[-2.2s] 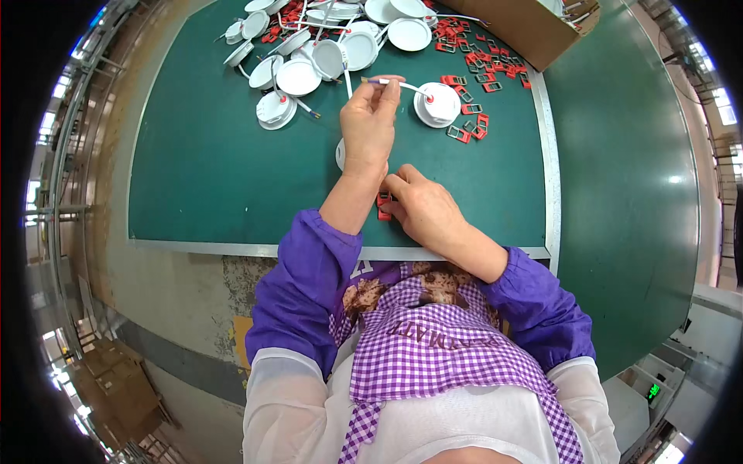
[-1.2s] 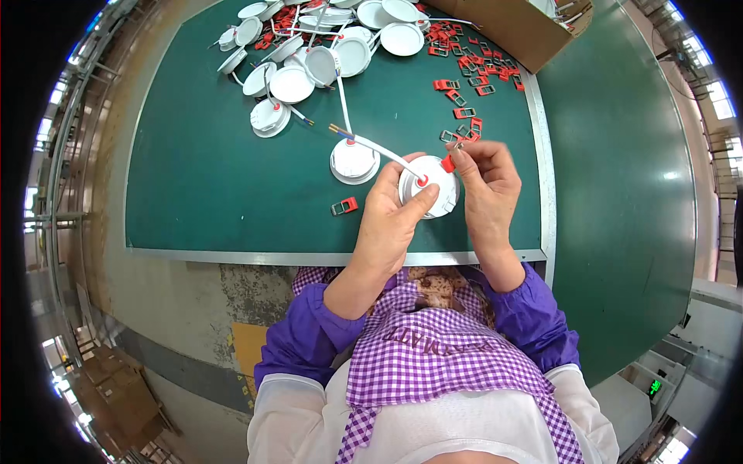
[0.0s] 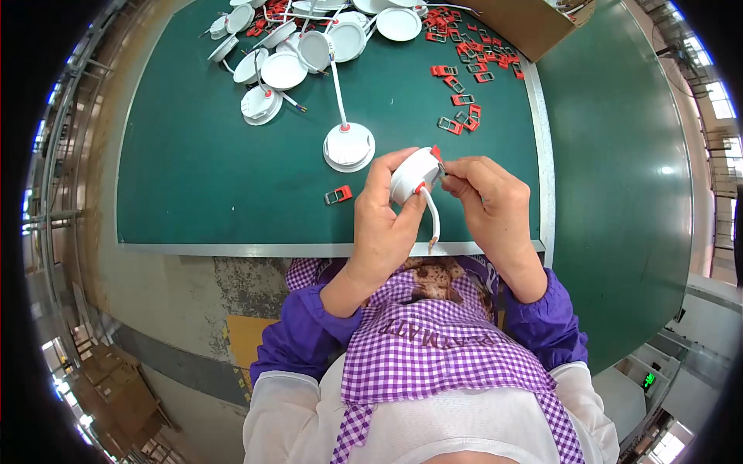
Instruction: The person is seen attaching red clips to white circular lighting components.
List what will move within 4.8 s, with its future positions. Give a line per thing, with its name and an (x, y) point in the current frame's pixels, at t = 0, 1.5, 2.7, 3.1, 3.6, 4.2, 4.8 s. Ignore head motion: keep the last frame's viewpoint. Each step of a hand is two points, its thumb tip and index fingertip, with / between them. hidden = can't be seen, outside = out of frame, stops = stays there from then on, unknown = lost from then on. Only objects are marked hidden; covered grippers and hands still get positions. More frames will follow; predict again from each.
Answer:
white round light with cable: (414, 175) (390, 226) (405, 203) (409, 199) (421, 200) (436, 223) hidden
red spring clip: (438, 159) (418, 207) hidden hidden hidden hidden hidden
red spring clip: hidden (384, 194) (432, 178) (433, 190) (439, 191) (458, 208) hidden
left hand: (424, 187)/(414, 153) (401, 241)/(381, 202) (414, 200)/(407, 182) (426, 205)/(416, 183) (428, 209)/(423, 183) (442, 233)/(444, 204) (346, 118)/(328, 107)
right hand: (449, 179)/(451, 168) (425, 225)/(420, 197) (446, 188)/(443, 178) (442, 207)/(444, 195) (451, 207)/(453, 198) (450, 233)/(448, 194) (598, 28)/(587, 13)

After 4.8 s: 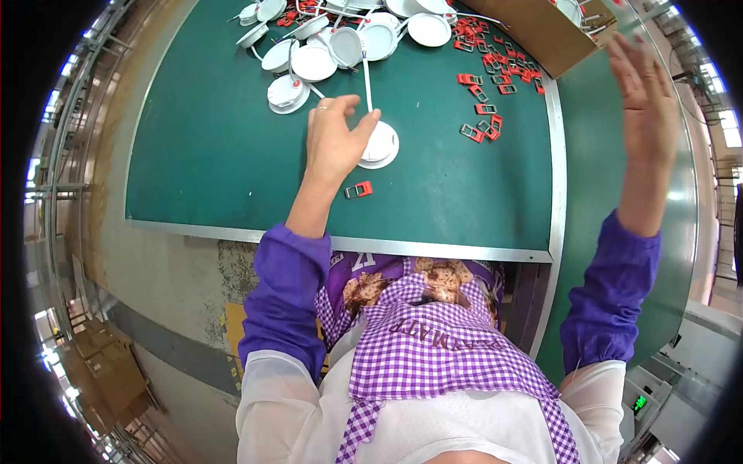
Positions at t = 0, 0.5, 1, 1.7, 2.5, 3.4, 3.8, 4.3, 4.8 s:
white round light with cable: (378, 145) (365, 134) (391, 160) (413, 162) (417, 174) (404, 192) (397, 188) (400, 191) (413, 187)
red spring clip: (358, 189) (356, 194) (446, 150) (443, 145) (444, 156) hidden hidden hidden hidden
red spring clip: (471, 133) (471, 133) (471, 133) (471, 133) (471, 133) (471, 133) (453, 146) (445, 153) (441, 169)
left hand: (373, 116)/(356, 103) (350, 114)/(350, 103) (387, 155)/(381, 141) (423, 165)/(406, 146) (430, 180)/(421, 157) (412, 205)/(411, 179) (394, 188)/(391, 166) (415, 200)/(407, 178) (429, 198)/(418, 176)
right hand: (620, 54)/(610, 38) (368, 199)/(367, 184) (443, 160)/(441, 148) (459, 159)/(458, 147) (450, 178)/(454, 161) (463, 150)/(468, 140) (457, 152)/(464, 150) (455, 168)/(458, 159) (452, 183)/(452, 171)

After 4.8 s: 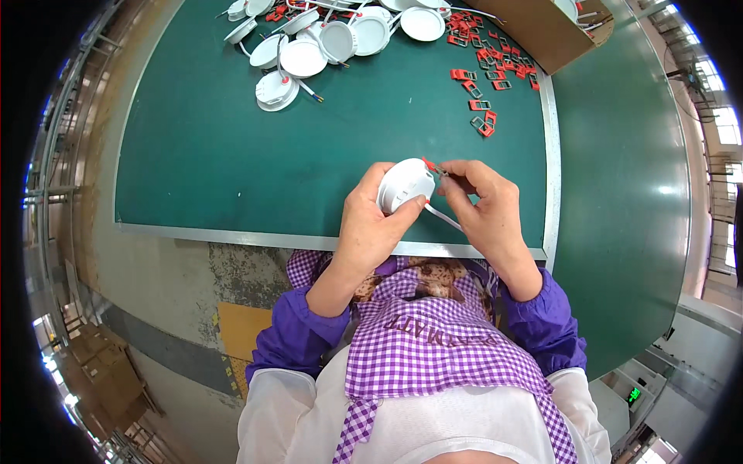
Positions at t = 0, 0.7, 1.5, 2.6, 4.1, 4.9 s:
white round light with cable: (405, 187) (409, 188) (444, 204) hidden hidden hidden
white round light with cable: (337, 41) (337, 41) (337, 41) (324, 104) (419, 166) (425, 195)
red spring clip: (434, 168) (433, 169) (470, 183) hidden hidden hidden
red spring clip: (482, 126) (482, 126) (482, 126) (469, 125) (447, 145) (458, 176)
left hand: (422, 198)/(410, 175) (422, 201)/(413, 180) (455, 225)/(450, 190) (325, 114)/(312, 91) (424, 179)/(411, 155) (434, 207)/(428, 180)
right hand: (446, 182)/(446, 170) (445, 190)/(444, 176) (463, 208)/(461, 172) (479, 149)/(476, 143) (456, 176)/(454, 162) (450, 199)/(453, 169)

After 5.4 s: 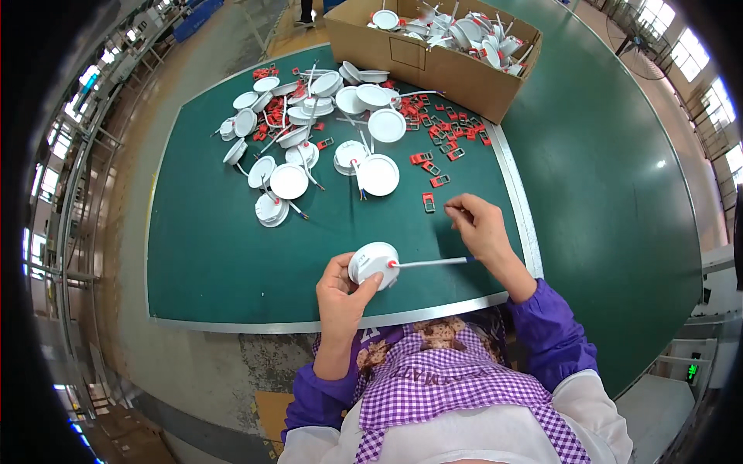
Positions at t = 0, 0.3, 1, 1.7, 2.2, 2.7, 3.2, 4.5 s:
white round light with cable: (374, 266) (381, 277) (392, 262) stops
red spring clip: (428, 202) (430, 213) (403, 223) stops
left hand: (378, 276)/(364, 255) (372, 271)/(374, 258) (389, 266)/(391, 243) (390, 266)/(391, 243) (391, 266)/(391, 243) (392, 266)/(393, 242) (392, 265)/(392, 242) (383, 270)/(382, 246)
right hand: (446, 217)/(445, 206) (437, 226)/(436, 216) (413, 227)/(419, 223) (416, 222)/(415, 219) (416, 224)/(415, 221) (416, 224)/(415, 221) (415, 225)/(415, 221) (407, 229)/(408, 225)

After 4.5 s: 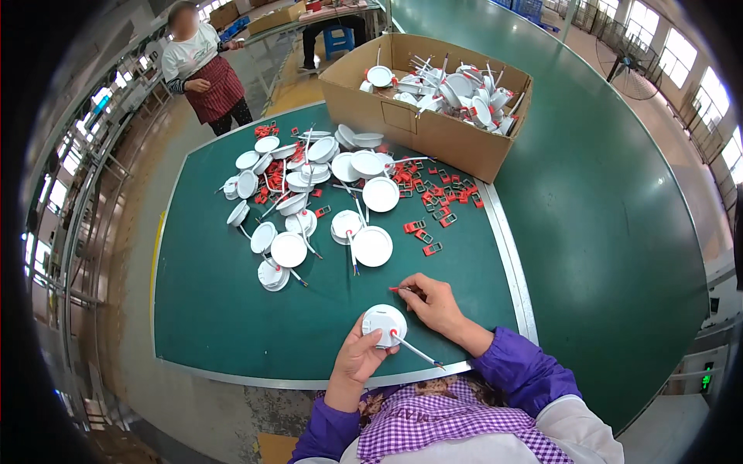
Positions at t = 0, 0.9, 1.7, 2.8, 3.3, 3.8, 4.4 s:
white round light with cable: (384, 326) (383, 325) (385, 327) (394, 323) (398, 324) (402, 325) (412, 332)
red spring clip: (398, 289) (397, 289) (336, 326) (427, 292) (415, 313) (417, 312) (431, 317)
left hand: (379, 331)/(379, 307) (377, 330)/(378, 307) (383, 328)/(387, 308) (399, 328)/(396, 310) (409, 331)/(403, 313) (415, 330)/(407, 313) (424, 341)/(418, 324)
right hand: (402, 291)/(404, 286) (401, 290)/(402, 286) (379, 344)/(351, 334) (433, 298)/(434, 291) (425, 323)/(422, 314) (427, 326)/(425, 319) (430, 335)/(427, 302)

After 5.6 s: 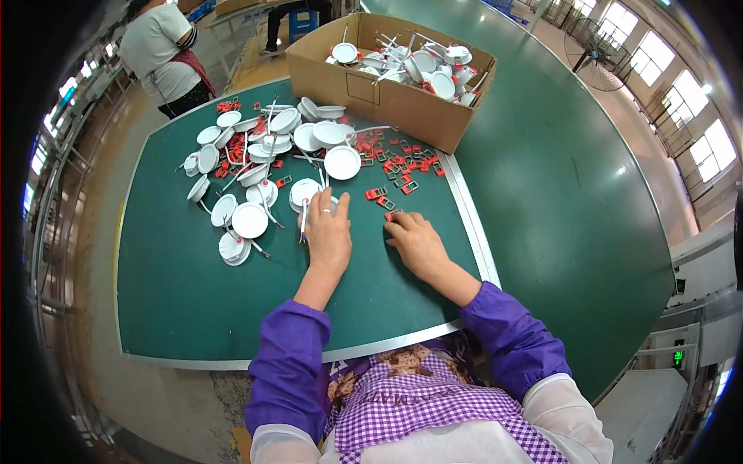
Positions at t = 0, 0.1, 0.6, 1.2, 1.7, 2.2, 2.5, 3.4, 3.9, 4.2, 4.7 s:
white round light with cable: (324, 211) (319, 221) (311, 282) (351, 300) (364, 299) (367, 297) (371, 296) (363, 316) (343, 294) (348, 295) (352, 294)
red spring clip: (391, 216) (393, 221) (399, 221) (399, 222) (369, 281) (373, 283) (378, 280) (373, 299) (341, 297) (323, 296) (333, 310)
red spring clip: (385, 203) (385, 203) (385, 203) (385, 203) (385, 203) (385, 203) (385, 203) (385, 203) (390, 209) (384, 246) (380, 282)
left hand: (349, 224)/(346, 196) (344, 227)/(342, 200) (298, 277)/(291, 246) (348, 300)/(343, 276) (381, 301)/(373, 289) (382, 298)/(373, 287) (386, 302)/(380, 290) (382, 318)/(375, 306) (340, 299)/(341, 284) (346, 296)/(338, 280) (364, 298)/(350, 282)
right hand: (396, 240)/(392, 225) (397, 242)/(391, 228) (410, 225)/(407, 217) (409, 227)/(408, 223) (389, 287)/(385, 278) (398, 297)/(387, 287) (397, 292)/(392, 277) (389, 308)/(375, 280) (392, 213)/(400, 208) (390, 252)/(392, 247) (385, 291)/(385, 283)

